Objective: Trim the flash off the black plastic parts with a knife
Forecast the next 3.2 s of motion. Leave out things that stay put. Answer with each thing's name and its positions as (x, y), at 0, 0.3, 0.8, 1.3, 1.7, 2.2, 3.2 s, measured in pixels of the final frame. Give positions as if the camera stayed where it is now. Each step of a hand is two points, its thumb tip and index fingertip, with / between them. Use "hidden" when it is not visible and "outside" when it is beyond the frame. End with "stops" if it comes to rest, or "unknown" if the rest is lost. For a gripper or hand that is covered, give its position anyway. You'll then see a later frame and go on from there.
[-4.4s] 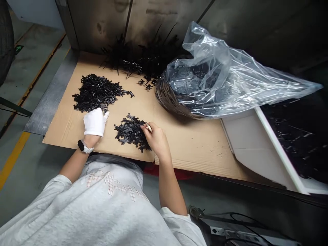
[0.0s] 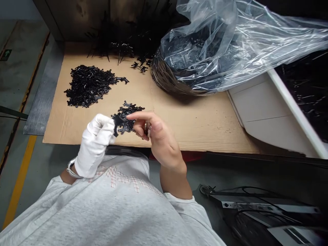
small metal utility knife: (147, 127) (134, 128) (150, 113) (152, 114) (149, 117) (130, 130) (155, 120)
left hand: (112, 122)/(109, 128) (111, 121)/(107, 128) (121, 117)/(119, 123) (104, 104)/(99, 103) (103, 102)/(102, 109) (123, 119)/(122, 127) (108, 113)/(116, 138)
right hand: (153, 120)/(127, 120) (132, 131)/(122, 122) (150, 111)/(139, 109) (151, 114)/(141, 113) (149, 117)/(139, 117) (127, 133)/(124, 112) (125, 123)/(134, 127)

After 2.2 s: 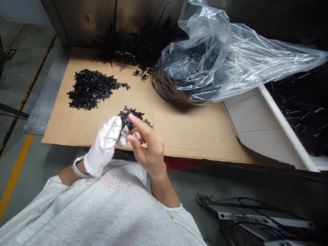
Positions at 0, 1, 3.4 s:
small metal utility knife: (131, 134) (155, 126) (143, 138)
black plastic part: (123, 126) (123, 130) (127, 134)
left hand: (125, 123)/(123, 131) (110, 117)/(116, 141) unknown
right hand: (127, 136)/(126, 116) (127, 127)/(135, 132) (130, 137)/(124, 131)

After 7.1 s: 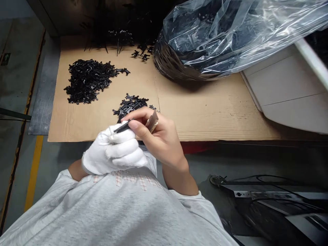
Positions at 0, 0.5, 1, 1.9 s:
small metal utility knife: (151, 123) (151, 120) (144, 106) (113, 100)
black plastic part: (122, 127) (121, 124) (138, 109) hidden
left hand: (130, 127)/(110, 142) (128, 127)/(109, 139) (94, 119)/(94, 132) (87, 108)/(95, 109)
right hand: (128, 121)/(122, 122) (126, 118)/(123, 122) (139, 106)/(138, 110) (94, 102)/(105, 113)

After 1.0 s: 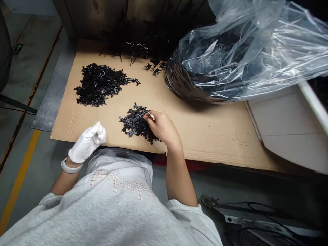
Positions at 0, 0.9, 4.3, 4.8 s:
small metal utility knife: (151, 117) (124, 107) (134, 146) (138, 142)
left hand: (101, 123)/(99, 136) (97, 111)/(103, 113) unknown
right hand: (146, 116)/(144, 120) (105, 107)/(113, 119) (134, 151)/(120, 128) (139, 150)/(125, 128)

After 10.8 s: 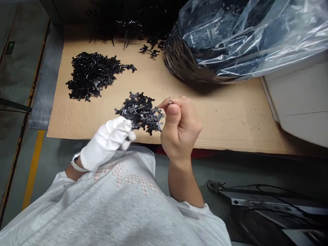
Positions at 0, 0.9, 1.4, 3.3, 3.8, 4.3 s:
small metal utility knife: (170, 104) (111, 90) (125, 88) (120, 138) (123, 138) (159, 120)
black plastic part: hidden (104, 95) (106, 94) hidden hidden (119, 130)
left hand: (132, 121)/(129, 135) (102, 103)/(101, 108) (100, 98)/(107, 101) unknown
right hand: (167, 110)/(154, 113) (111, 95)/(109, 96) (109, 94)/(113, 96) (114, 150)/(104, 121) (118, 148)/(105, 127) (128, 118)/(117, 119)

